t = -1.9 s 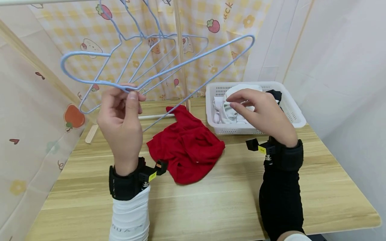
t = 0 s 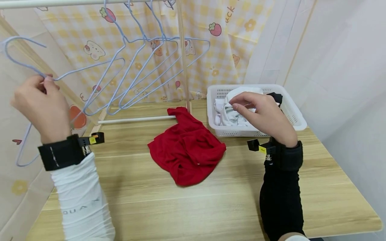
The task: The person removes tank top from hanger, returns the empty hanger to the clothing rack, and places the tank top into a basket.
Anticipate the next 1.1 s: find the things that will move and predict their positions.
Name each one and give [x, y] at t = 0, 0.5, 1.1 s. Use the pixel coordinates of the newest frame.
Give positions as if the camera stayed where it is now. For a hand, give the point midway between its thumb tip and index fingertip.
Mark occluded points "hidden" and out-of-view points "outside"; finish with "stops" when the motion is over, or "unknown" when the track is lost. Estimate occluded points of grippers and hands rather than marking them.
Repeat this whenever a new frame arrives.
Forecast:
light blue wire hanger: [60, 100] [82, 83] [105, 64]

